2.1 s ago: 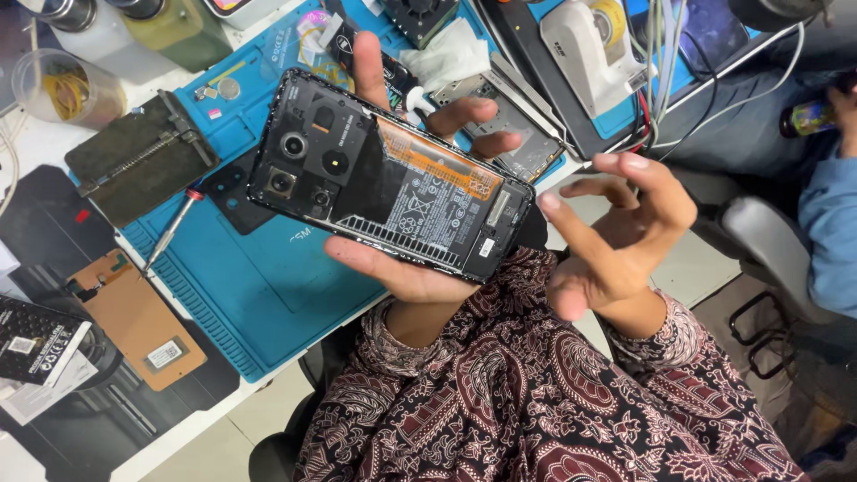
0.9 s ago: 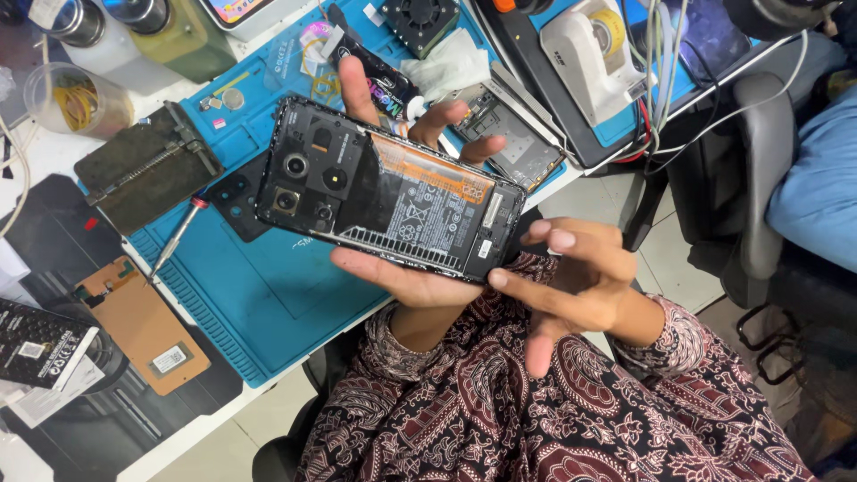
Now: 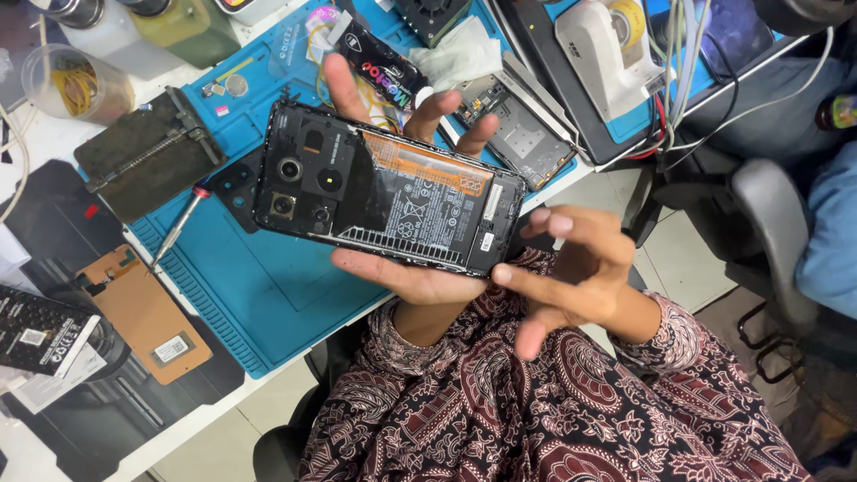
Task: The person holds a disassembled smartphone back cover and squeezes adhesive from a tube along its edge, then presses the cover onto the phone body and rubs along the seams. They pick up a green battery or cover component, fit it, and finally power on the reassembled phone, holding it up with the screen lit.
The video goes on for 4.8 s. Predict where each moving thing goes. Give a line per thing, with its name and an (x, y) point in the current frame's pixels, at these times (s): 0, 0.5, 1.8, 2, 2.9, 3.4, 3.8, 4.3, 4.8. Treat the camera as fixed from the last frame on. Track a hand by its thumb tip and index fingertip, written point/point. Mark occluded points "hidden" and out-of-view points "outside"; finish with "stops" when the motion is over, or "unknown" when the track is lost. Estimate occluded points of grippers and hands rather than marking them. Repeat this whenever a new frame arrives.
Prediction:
opened smartphone body: (388, 187) (405, 204) (452, 224) (449, 224) (448, 223) (456, 224) (464, 213) (464, 197) (457, 177)
left hand: (324, 273)/(329, 89) (270, 291)/(348, 105) (335, 285)/(457, 237) (344, 286)/(456, 236) (380, 265)/(463, 238) (352, 279)/(462, 229) (359, 266)/(460, 217) (356, 254)/(450, 198) (358, 255)/(461, 221)
right hand: (515, 360)/(503, 272) (545, 200)/(548, 212) (484, 339)/(503, 252) (504, 360)/(498, 262) (546, 321)/(531, 206) (563, 278)/(565, 152) (524, 348)/(523, 221) (539, 339)/(514, 230) (510, 409)/(484, 291)

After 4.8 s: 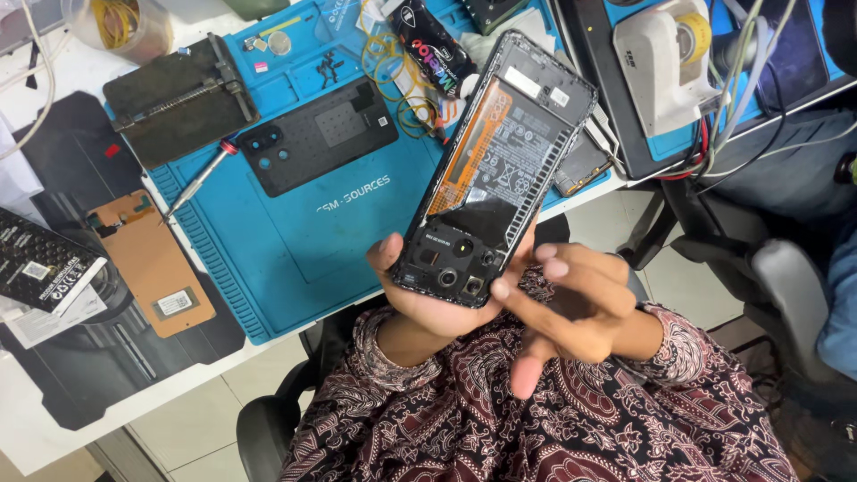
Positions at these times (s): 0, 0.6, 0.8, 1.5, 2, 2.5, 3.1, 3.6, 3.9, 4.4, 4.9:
opened smartphone body: (493, 170) (491, 162) (508, 166) (511, 166) (509, 166) (504, 159) (484, 150) (449, 147) (453, 160) (473, 163) (482, 167)
left hand: (380, 234)/(491, 215) (391, 234)/(488, 197) (402, 221)/(507, 204) (400, 211)/(505, 182) (400, 215)/(494, 201) (408, 232)/(507, 206) (401, 228)/(478, 190) (356, 223)/(433, 155) (346, 227)/(438, 156) (365, 218)/(458, 160) (369, 212)/(465, 156)
right hand: (513, 408)/(503, 288) (514, 409)/(489, 300) (519, 397)/(494, 301) (542, 416)/(554, 332) (552, 341)/(580, 229) (497, 418)/(488, 312) (502, 424)/(500, 317) (506, 394)/(505, 287) (534, 377)/(533, 293) (549, 301)/(591, 193) (577, 256)/(630, 152)

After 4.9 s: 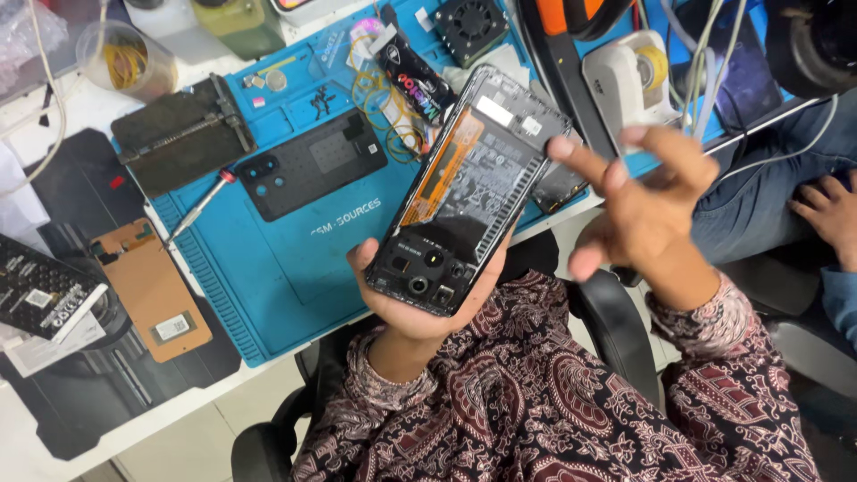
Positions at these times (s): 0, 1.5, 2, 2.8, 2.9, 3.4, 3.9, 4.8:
opened smartphone body: (469, 190) (469, 236) (485, 185) (488, 212) (485, 214) (493, 202) (485, 185) (468, 182)
left hand: (362, 235)/(452, 181) (371, 237)/(467, 183) (365, 189)/(472, 124) (392, 204)/(489, 143) (389, 207)/(488, 141) (414, 199)/(490, 179) (390, 195)/(475, 149) (365, 193)/(456, 117)
right hand: (562, 271)/(603, 173) (543, 318)/(541, 145) (474, 409)/(439, 250) (516, 322)/(521, 145) (534, 282)/(565, 103) (486, 345)/(509, 188) (431, 423)/(425, 280) (458, 426)/(456, 318)

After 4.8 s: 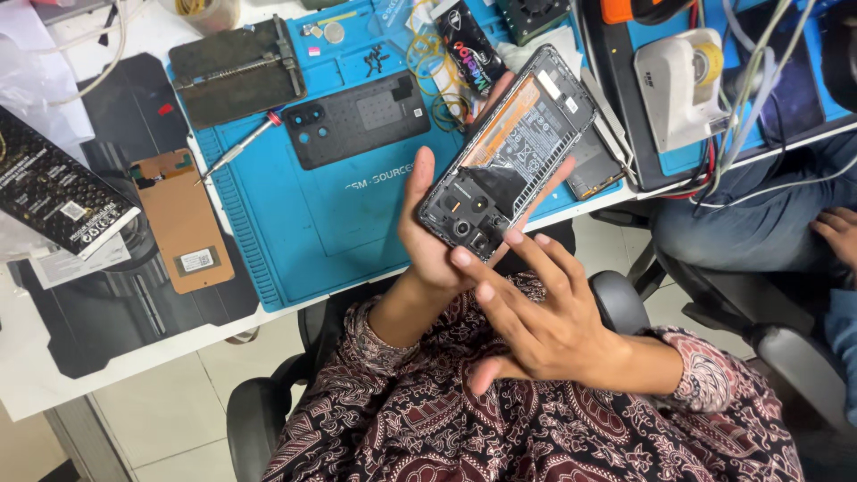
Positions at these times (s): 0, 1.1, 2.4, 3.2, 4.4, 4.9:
opened smartphone body: (508, 155) (420, 226) (397, 209) stops
black phone back cover: (356, 119) (356, 119) (356, 119) (367, 110) (364, 96) (322, 76)
left hand: (415, 141)/(510, 84) (311, 180)/(420, 180) (359, 194)/(327, 98) (342, 165)/(327, 55) (334, 137)/(339, 67) (294, 100)/(276, 40)
right hand: (467, 387)/(484, 276) (486, 258)/(512, 173) (454, 235)/(415, 148) (520, 164)/(533, 154) (497, 131)/(485, 124) (499, 118)/(518, 103)

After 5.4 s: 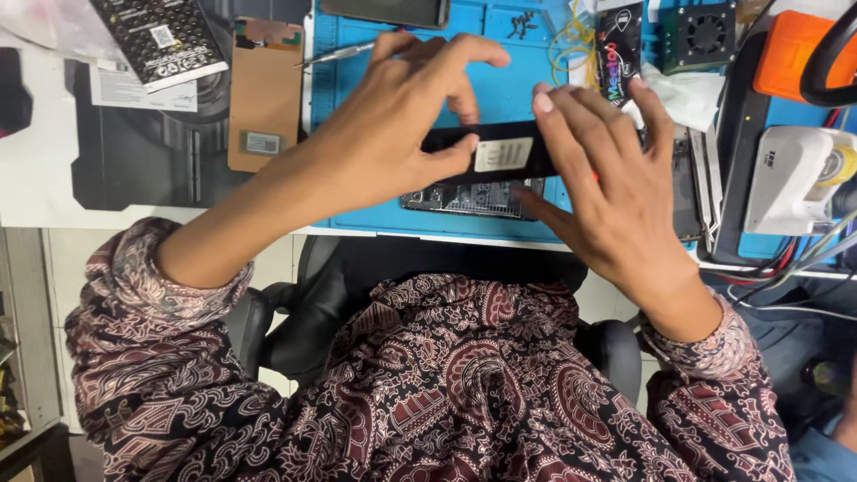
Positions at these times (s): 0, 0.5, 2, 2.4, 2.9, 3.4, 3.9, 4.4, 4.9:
opened smartphone body: (469, 198) (469, 198) (571, 107) (584, 131) (554, 138) (542, 131) stops
black phone back cover: (495, 151) (600, 127) (470, 90) stops
small black fan with green side: (698, 37) (698, 37) (729, 52) (773, 98) (679, 180) (591, 173) (596, 150) (593, 154) (619, 128)
left hand: (473, 139)/(492, 68) (410, 226)/(420, 82) (550, 41)/(559, 59) (526, 67)/(577, 82) (513, 72)/(627, 57) (499, 92)/(579, 93) (488, 109)/(547, 101) stops
right hand: (521, 194)/(544, 100) (584, 190)/(710, 79) (728, 71)/outside (856, 127)/(817, 28) (660, 231)/outside (577, 230)/(753, 101) (580, 202)/(779, 58) (572, 208)/(787, 65) (605, 181)/(834, 62)

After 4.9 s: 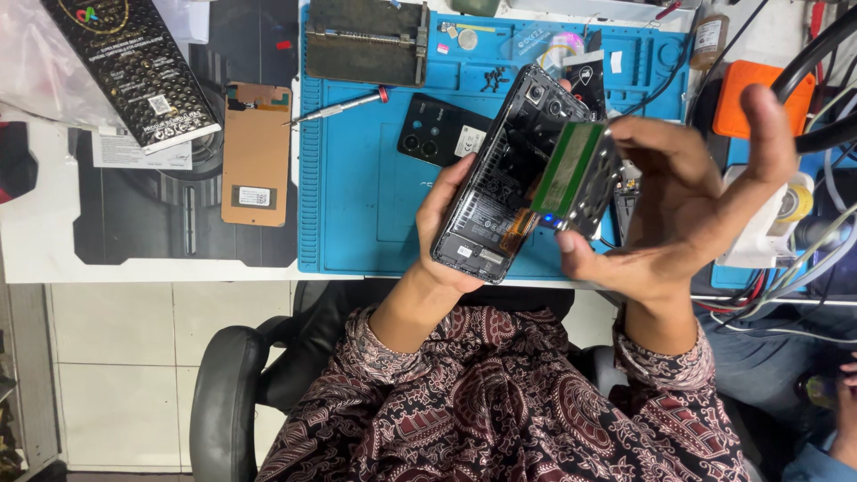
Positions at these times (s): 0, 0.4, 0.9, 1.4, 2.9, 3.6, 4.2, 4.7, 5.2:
opened smartphone body: (510, 174) (511, 176) (504, 174) (522, 190) (563, 221) (558, 215) (564, 218) (567, 214) (582, 217)
small black fan with green side: (578, 178) (671, 100) (514, 279) (575, 256) (693, 214) (623, 275) (630, 281) (710, 233) (782, 169)
left hand: (465, 157)/(517, 156) (471, 155)/(547, 150) (460, 167)/(531, 161) (475, 174)/(558, 149) (524, 200)/(580, 217) (515, 200)/(580, 220) (518, 194)/(578, 218) (527, 184)/(605, 194) (540, 188)/(628, 178)
right hand: (569, 226)/(750, 128) (634, 170)/outside (505, 327)/(646, 199) (555, 303)/(745, 182) (631, 253)/outside (585, 303)/(782, 239) (599, 314)/(783, 218) (687, 280)/outside (728, 218)/outside

